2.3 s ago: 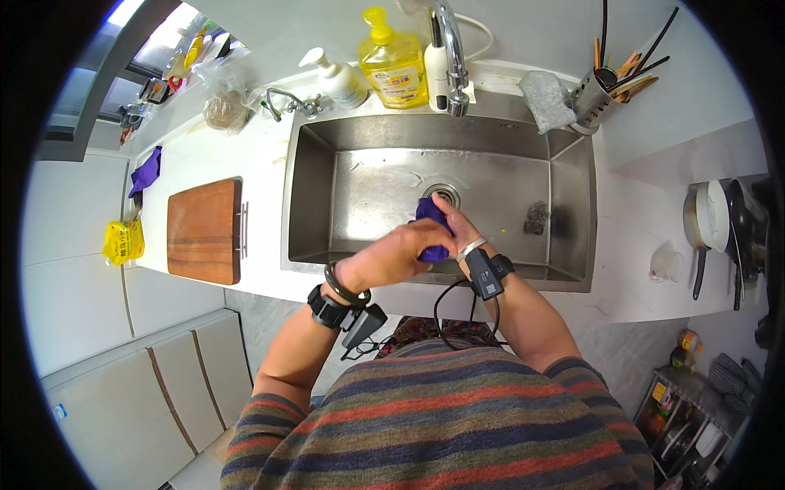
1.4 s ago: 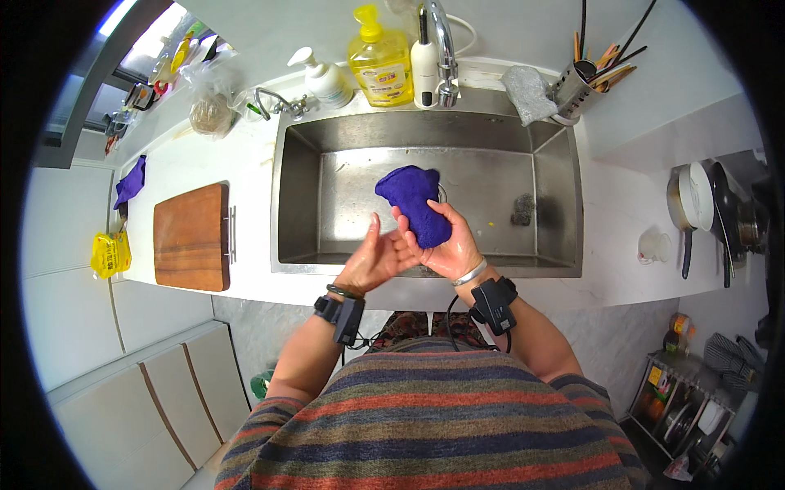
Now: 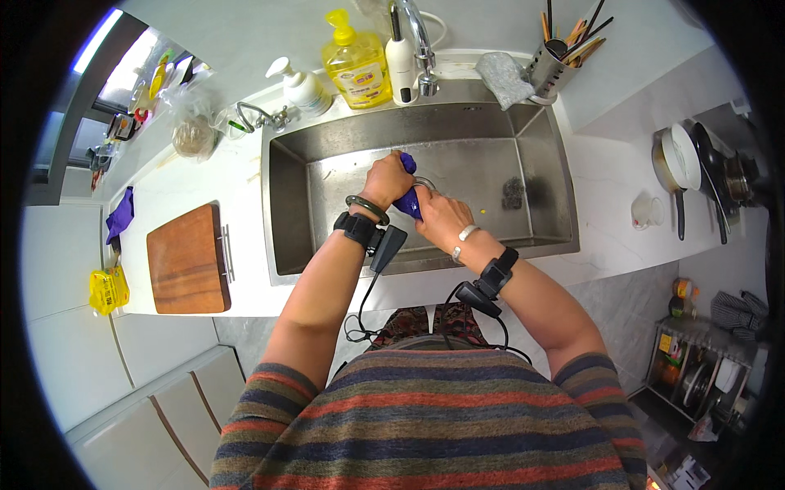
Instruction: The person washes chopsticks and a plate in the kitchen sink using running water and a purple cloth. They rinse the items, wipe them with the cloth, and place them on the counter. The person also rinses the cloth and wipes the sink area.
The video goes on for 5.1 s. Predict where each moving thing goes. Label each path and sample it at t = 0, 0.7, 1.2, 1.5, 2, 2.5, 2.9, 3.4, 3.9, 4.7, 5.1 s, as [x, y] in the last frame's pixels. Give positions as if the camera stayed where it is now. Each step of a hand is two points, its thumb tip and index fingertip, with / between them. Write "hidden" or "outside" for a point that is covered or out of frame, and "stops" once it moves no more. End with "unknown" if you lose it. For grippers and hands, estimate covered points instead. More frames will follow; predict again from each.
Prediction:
purple cloth: [406, 187] [402, 177] [406, 168] [411, 172] [398, 160] [397, 154] [384, 180] [397, 194] [421, 194] [421, 227] [414, 226]
left hand: [414, 178]/[403, 162] [393, 160]/[411, 159] [422, 163]/[415, 161] [368, 166]/[419, 178] [409, 153]/[422, 151] [423, 148]/[419, 158] [400, 165]/[404, 172] [401, 174]/[409, 177] [387, 164]/[405, 162] [421, 183]/[416, 141] [388, 168]/[402, 163]
right hand: [418, 217]/[424, 196] [430, 190]/[414, 197] [422, 211]/[429, 199] [428, 176]/[407, 189] [421, 197]/[403, 206] [421, 198]/[425, 186] [427, 210]/[424, 189] [419, 229]/[418, 171] [418, 189]/[414, 202] [397, 218]/[399, 223] [398, 198]/[395, 214]

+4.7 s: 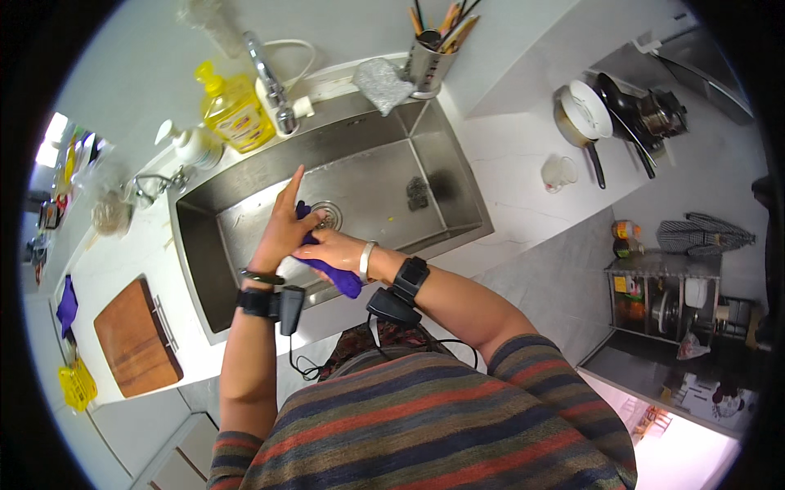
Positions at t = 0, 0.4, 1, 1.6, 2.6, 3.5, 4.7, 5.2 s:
purple cloth: [324, 255] [315, 256] [327, 253] [314, 261] [322, 230] [283, 238] [621, 310] [642, 273]
left hand: [314, 212]/[300, 172] [278, 206]/[291, 198] [293, 203]/[316, 201] [260, 226]/[291, 185] [297, 201]/[303, 196] [261, 200]/[278, 193] [614, 309]/[607, 305] [655, 294]/[648, 294]
right hand: [297, 253]/[303, 256] [292, 235]/[294, 250] [306, 249]/[306, 242] [295, 236]/[289, 253] [319, 242]/[324, 232] [279, 245]/[290, 233] [631, 312]/[628, 289] [646, 304]/[644, 288]

